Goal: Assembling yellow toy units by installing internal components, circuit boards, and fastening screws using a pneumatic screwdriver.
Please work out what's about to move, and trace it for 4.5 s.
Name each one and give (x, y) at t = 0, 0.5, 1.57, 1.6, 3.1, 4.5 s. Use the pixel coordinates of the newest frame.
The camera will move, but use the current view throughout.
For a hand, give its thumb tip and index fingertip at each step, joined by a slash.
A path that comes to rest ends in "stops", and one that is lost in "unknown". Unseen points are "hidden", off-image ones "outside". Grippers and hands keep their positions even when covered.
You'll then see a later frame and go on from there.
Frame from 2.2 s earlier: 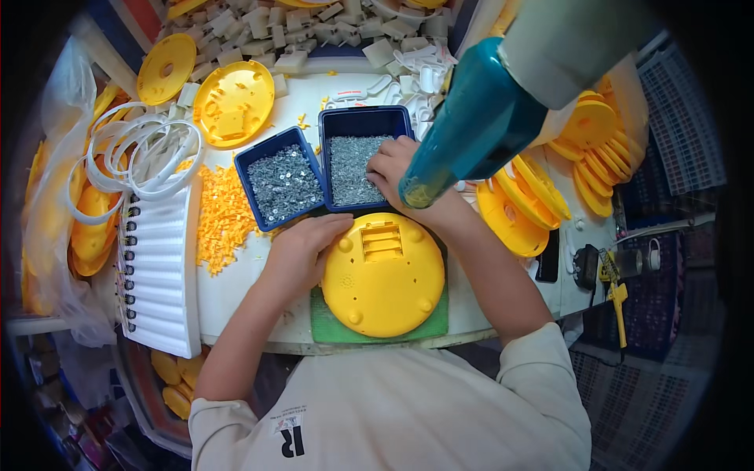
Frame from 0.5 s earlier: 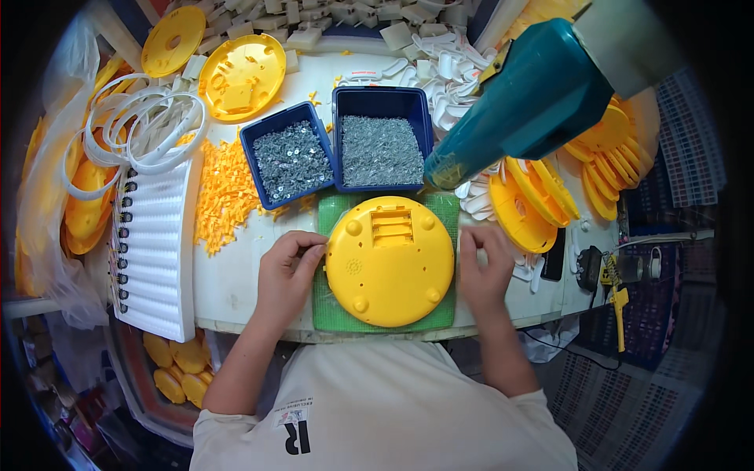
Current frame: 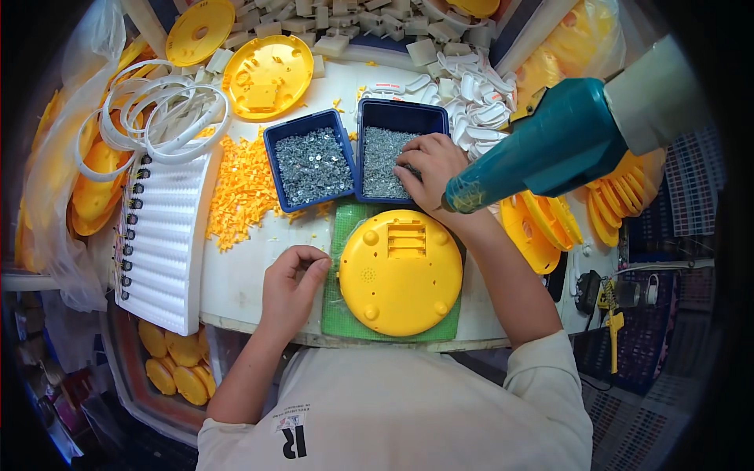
teal power screwdriver: (542, 146) (542, 146) (542, 146) (542, 146) (537, 263) (433, 310)
left hand: (326, 263)/(324, 258) (339, 266)/(340, 258) (391, 175)/(384, 168) (388, 179)/(381, 172) (397, 250)/(381, 208) (403, 250)/(398, 210)
right hand: (402, 171)/(404, 162) (416, 173)/(418, 170) (433, 330)/(439, 327) (434, 329)/(439, 325) (577, 281)/(498, 205) (434, 320)/(368, 289)

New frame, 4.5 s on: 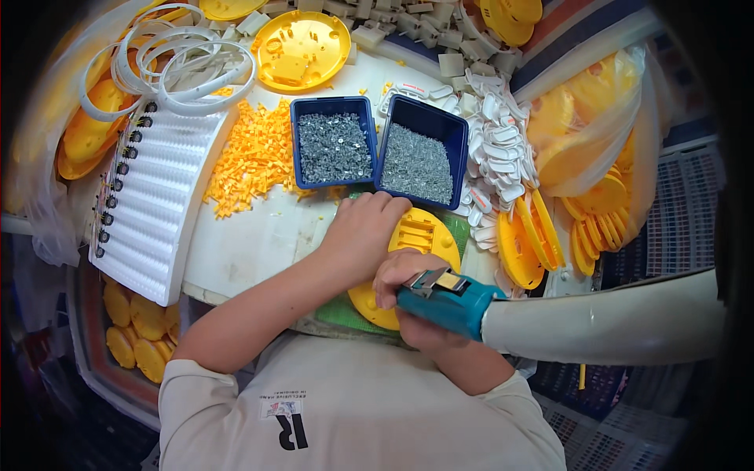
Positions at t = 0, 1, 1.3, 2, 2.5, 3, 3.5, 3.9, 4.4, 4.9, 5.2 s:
teal power screwdriver: (448, 303) (429, 242) (447, 232) (454, 182) (526, 210) (507, 210) (536, 234) (541, 294) (522, 282) (526, 356) (496, 357)
left hand: (404, 246)/(406, 207) (375, 265)/(366, 218) (375, 265)/(367, 217) (399, 234)/(392, 201) (404, 237)/(404, 205) (440, 249)/(441, 199) (438, 251)/(440, 212) (444, 295)/(452, 271) (441, 296)/(436, 274) (410, 326)/(431, 288) (411, 316)/(429, 284)
right hand: (454, 310)/(382, 277) (439, 256)/(359, 227) (463, 247)/(377, 207) (501, 191)/(406, 159) (558, 226)/(477, 155) (542, 228)/(481, 178) (563, 258)/(503, 185) (559, 320)/(516, 251) (545, 301)/(492, 247) (541, 359)/(490, 315) (503, 356)/(447, 326)

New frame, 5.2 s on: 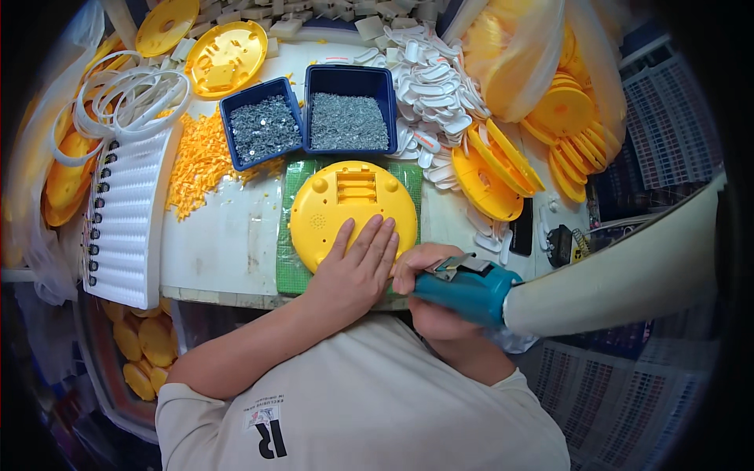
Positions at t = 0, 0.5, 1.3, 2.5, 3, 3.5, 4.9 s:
round yellow toy unit with battery compartment: (353, 223) (354, 224) (352, 223) (351, 259) (338, 266) (52, 328) hidden
teal power screwdriver: (467, 291) (470, 284) (387, 277) (446, 60) stops
left hand: (383, 275)/(392, 237) (350, 289)/(373, 236) (336, 285)/(353, 240) (321, 304)/(337, 299) (327, 304)/(349, 306) (72, 397)/(66, 380) (80, 179)/(75, 168)
right hand: (473, 287)/(405, 269) (507, 293)/(407, 244) (398, 259)/(343, 260) (418, 213)/(398, 213) (374, 264)/(366, 237) (361, 216)/(345, 207) (334, 265)/(329, 260)

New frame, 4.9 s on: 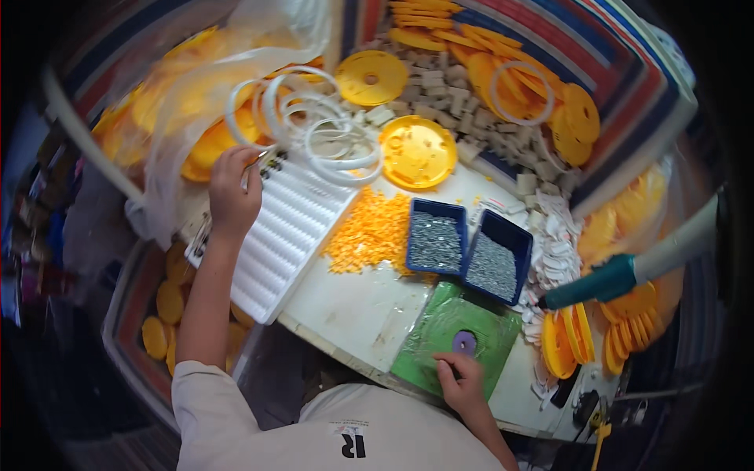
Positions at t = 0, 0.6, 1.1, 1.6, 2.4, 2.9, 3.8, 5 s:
round yellow plastic housing shell: hidden hidden (199, 110) (426, 331) (441, 349) (443, 347) (456, 344) (462, 352)
small white gearbox: hidden hidden hidden hidden hidden (487, 238) (472, 356) (456, 350)
left hand: (252, 165)/(254, 152) (229, 163)/(220, 142) (170, 99)/(159, 98) (394, 291)/(392, 279) (445, 173)/(446, 160) (479, 260)/(491, 217) (433, 350)/(452, 299) (435, 358)/(464, 333)
right hand: (436, 367)/(433, 361) (451, 363)/(450, 360) (451, 363)/(451, 360) (466, 365)/(460, 351) (476, 365)/(485, 354) (491, 367)/(496, 357) (474, 362)/(484, 358) (497, 308)/(502, 300)

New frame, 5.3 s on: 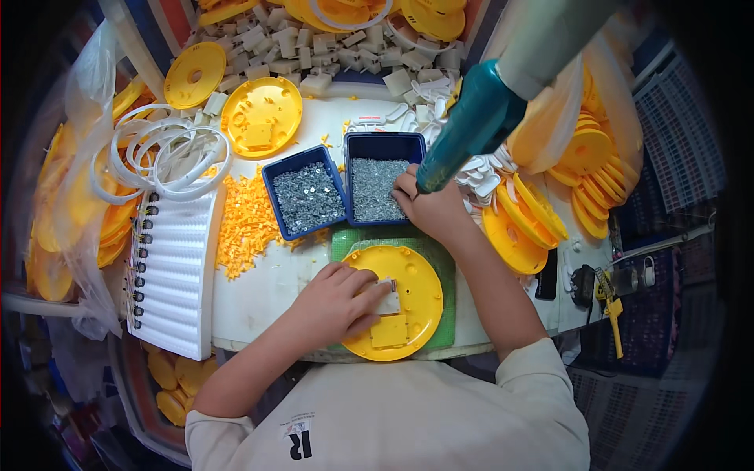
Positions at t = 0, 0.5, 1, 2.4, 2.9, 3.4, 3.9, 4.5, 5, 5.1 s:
teal power screwdriver: (474, 124) (474, 124) (474, 124) (474, 124) (474, 124) (474, 124) (474, 124) (478, 185) (474, 276) (476, 279)
left hand: (371, 316)/(386, 285) (362, 196)/(359, 189) (369, 211)/(363, 207) (356, 280)/(367, 254) (365, 199)/(365, 192) (369, 199)/(368, 194) (345, 277)/(352, 270) (367, 318)/(364, 312) (382, 320)/(387, 282) (382, 321)/(386, 282)
right hand: (399, 193)/(403, 185) (398, 190)/(402, 184) (418, 213)/(412, 205) (403, 196)/(405, 190) (417, 201)/(420, 198) (404, 311)/(406, 305) (436, 276)/(437, 263) (484, 233)/(434, 169) (494, 304)/(426, 251) (502, 303)/(424, 253)

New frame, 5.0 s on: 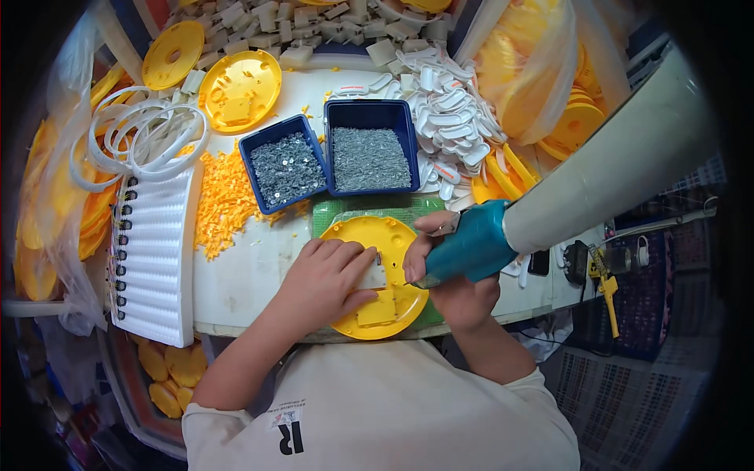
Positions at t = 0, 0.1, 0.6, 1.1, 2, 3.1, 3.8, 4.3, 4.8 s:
teal power screwdriver: (469, 245) (471, 248) (468, 271) (448, 290) (453, 225) (393, 234) (414, 288) (439, 263) (504, 165)
left hand: (370, 297)/(374, 255) (370, 298)/(373, 255) (369, 295)/(373, 253) (369, 289)/(373, 254) (352, 314)/(356, 292) (352, 308)/(358, 291) (349, 306)/(349, 294) (349, 302)/(348, 291) (144, 197)/(140, 191)
right hand: (491, 275)/(415, 219) (499, 275)/(413, 222) (490, 276)/(401, 243) (435, 293)/(382, 276) (481, 241)/(387, 199) (410, 239)/(335, 228) (378, 291)/(348, 274) (425, 278)/(361, 236) (427, 241)/(417, 207)

